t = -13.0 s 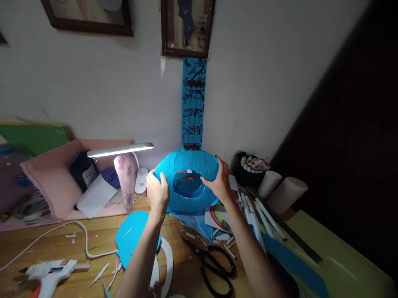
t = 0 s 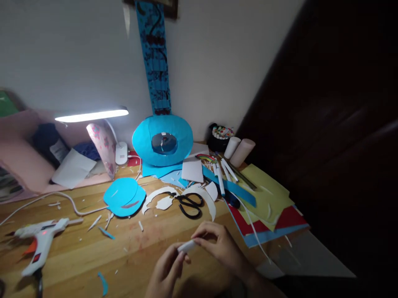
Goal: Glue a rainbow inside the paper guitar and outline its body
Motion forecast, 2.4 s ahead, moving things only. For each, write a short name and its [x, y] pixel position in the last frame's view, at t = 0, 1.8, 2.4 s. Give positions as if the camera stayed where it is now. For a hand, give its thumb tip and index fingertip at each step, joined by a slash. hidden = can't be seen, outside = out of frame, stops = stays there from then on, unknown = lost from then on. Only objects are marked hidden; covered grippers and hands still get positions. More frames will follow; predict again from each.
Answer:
blue paper oval with curved slit: [129, 200] [111, 198] [159, 219]
right hand: [193, 240]/[192, 243] [140, 214]/[134, 203] [180, 209]/[176, 207]

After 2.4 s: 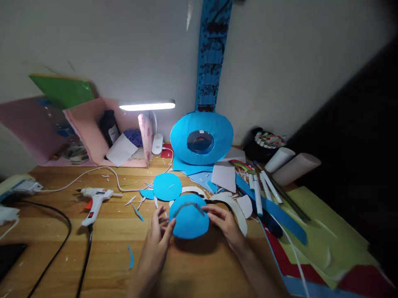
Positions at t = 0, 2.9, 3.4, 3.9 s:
blue paper oval: [167, 186] hidden [186, 240] [185, 234]
left hand: [170, 215]/[165, 205] [139, 246]/[141, 238] [179, 255]/[188, 249] [186, 264]/[194, 245]

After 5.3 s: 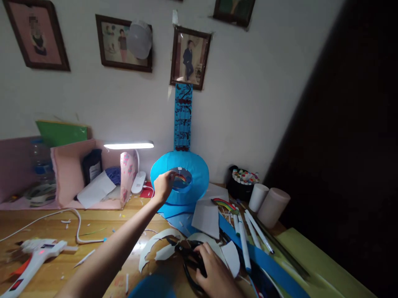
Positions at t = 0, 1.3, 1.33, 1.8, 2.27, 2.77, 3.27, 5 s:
blue paper guitar: [181, 159] [181, 159] [181, 159] [181, 159] [181, 159] [181, 159] [181, 159] [184, 255]
black scissors: [192, 261] [194, 257] [195, 257] [207, 241] [201, 252] [200, 266] [227, 227] [230, 218]
blue paper oval: [152, 289] [152, 289] [152, 289] outside outside [155, 296] [155, 296] hidden
curved white paper scrap with tab: [157, 238] [157, 238] [157, 238] [171, 236] [169, 233] [182, 244] hidden [109, 219]
left hand: [177, 176]/[174, 174] [142, 205]/[137, 199] [143, 206]/[138, 199] [157, 291]/[153, 271] [149, 285]/[151, 279] [188, 243]/[186, 241] unknown
right hand: [203, 272]/[194, 255] [203, 269]/[197, 255] [203, 269]/[197, 255] [209, 255]/[207, 243] [206, 247]/[196, 254] [212, 261]/[189, 267] [224, 229]/[229, 228] [220, 296]/[235, 253]

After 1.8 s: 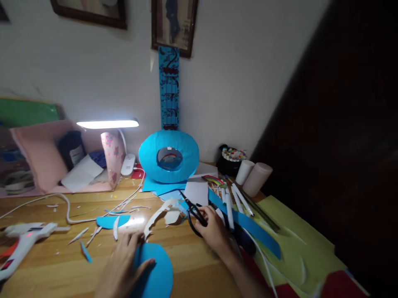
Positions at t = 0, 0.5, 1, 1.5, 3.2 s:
blue paper guitar: [170, 138] [170, 138] [170, 138] [170, 138] [173, 225]
black scissors: [195, 212] [189, 221] [187, 232] [213, 199] [215, 190]
blue paper oval: [152, 272] [149, 269] [142, 261] [142, 261] hidden
curved white paper scrap with tab: [160, 211] [158, 209] [171, 216] hidden [94, 202]
left hand: [149, 256]/[145, 241] [142, 252]/[144, 247] [177, 215]/[175, 214] unknown
right hand: [196, 223]/[195, 214] [193, 216]/[184, 223] [197, 227]/[177, 234] [210, 201]/[215, 200] [204, 252]/[219, 219]

